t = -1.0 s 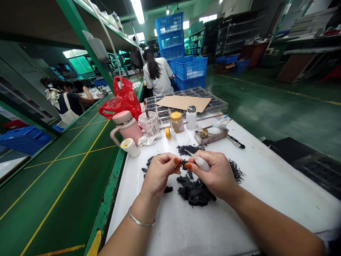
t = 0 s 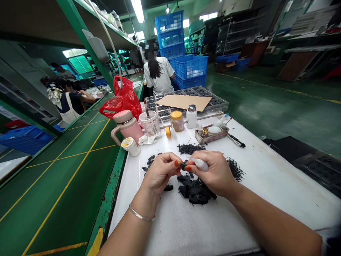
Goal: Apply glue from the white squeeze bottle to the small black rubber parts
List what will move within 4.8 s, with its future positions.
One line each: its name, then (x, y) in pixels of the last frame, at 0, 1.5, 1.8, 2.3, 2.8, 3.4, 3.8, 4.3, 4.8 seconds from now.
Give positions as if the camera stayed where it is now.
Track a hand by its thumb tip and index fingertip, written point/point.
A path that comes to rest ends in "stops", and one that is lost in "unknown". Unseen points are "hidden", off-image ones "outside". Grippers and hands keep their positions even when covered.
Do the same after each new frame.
white squeeze glue bottle: (201, 165) (198, 165) (200, 168) (202, 168) (202, 170) (199, 169) (202, 160) (204, 154) (225, 147)
small black rubber part: (183, 165) (183, 176) (183, 175) (183, 176) (185, 176) (185, 176) (193, 173) hidden hidden
left hand: (182, 160)/(180, 165) (182, 176)/(177, 174) (177, 173)/(175, 173) (177, 174)/(176, 174) (182, 176)/(179, 175) (183, 172)/(179, 173) (164, 145)/(167, 152) (165, 175)/(164, 175) (164, 179)/(165, 177)
right hand: (187, 165)/(191, 171) (183, 178)/(192, 179) (185, 176)/(193, 182) (187, 180)/(197, 185) (192, 177)/(198, 184) (188, 174)/(196, 181) (194, 171)/(197, 174) (194, 160)/(206, 162) (220, 153)/(220, 154)

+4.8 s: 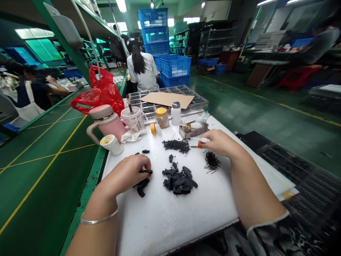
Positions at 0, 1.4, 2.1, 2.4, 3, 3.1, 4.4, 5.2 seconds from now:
white squeeze glue bottle: (205, 141) (190, 154) (187, 163) (185, 164) (180, 164) (183, 158) (192, 132) (192, 139)
small black rubber part: (147, 171) (166, 155) (167, 156) (167, 156) (168, 156) (168, 156) (164, 150) (164, 153)
left hand: (148, 174)/(150, 173) (167, 158)/(166, 154) (168, 159)/(167, 155) (168, 160)/(168, 156) (170, 161)/(168, 158) (169, 160)/(168, 157) (165, 153)/(165, 149) (165, 156)/(164, 141)
right hand: (201, 146)/(201, 147) (173, 158)/(178, 159) (170, 165)/(174, 165) (169, 164)/(172, 166) (170, 160)/(172, 164) (171, 160)/(172, 162) (189, 133)/(190, 125) (185, 140)/(187, 138)

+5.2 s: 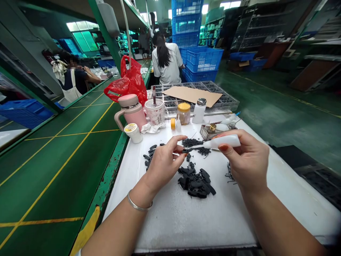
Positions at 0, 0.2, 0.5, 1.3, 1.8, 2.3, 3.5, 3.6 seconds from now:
white squeeze glue bottle: (224, 142) (223, 142) (223, 142) (209, 149) (211, 148) (201, 159) (225, 143) (226, 143)
left hand: (186, 154)/(188, 138) (185, 155)/(188, 139) (184, 155)/(188, 139) (189, 152)/(184, 132) (191, 151)/(187, 145) (193, 151)/(194, 157) (177, 143)/(177, 144) (178, 143)/(178, 144)
right hand: (216, 142)/(217, 140) (215, 142)/(217, 140) (216, 142)/(217, 141) (192, 152)/(193, 146) (194, 147)/(197, 152) (199, 154)/(192, 152) (208, 140)/(211, 147) (208, 140)/(211, 147)

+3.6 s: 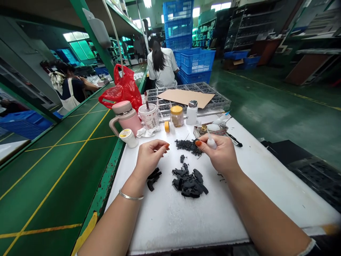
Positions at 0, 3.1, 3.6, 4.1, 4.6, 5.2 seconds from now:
white squeeze glue bottle: (212, 143) hidden hidden (204, 145) (200, 157) (197, 158)
small black rubber part: hidden hidden hidden (192, 149) (181, 160) (180, 160)

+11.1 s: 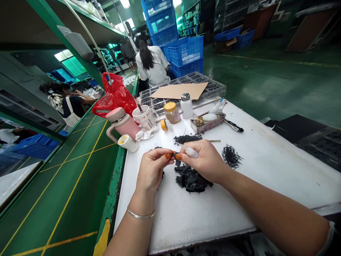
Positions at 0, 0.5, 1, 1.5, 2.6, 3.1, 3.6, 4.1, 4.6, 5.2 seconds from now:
white squeeze glue bottle: (191, 152) (192, 155) (192, 156) (191, 157) (191, 154) (191, 150) (192, 149) (192, 153) (208, 133) (210, 143)
left hand: (172, 154)/(171, 152) (172, 157)/(169, 152) (173, 160)/(168, 158) (172, 160)/(169, 162) (174, 159)/(172, 160) (172, 153)/(170, 152) (165, 152)/(163, 147) (149, 147)/(151, 146) (156, 149)/(157, 147) (159, 149)/(157, 144)
right hand: (179, 156)/(185, 163) (176, 160)/(184, 166) (175, 161)/(184, 169) (175, 165)/(184, 171) (175, 161)/(186, 166) (175, 154)/(182, 161) (177, 156)/(184, 161) (183, 162)/(196, 161) (197, 138)/(203, 142) (214, 150)/(207, 151)

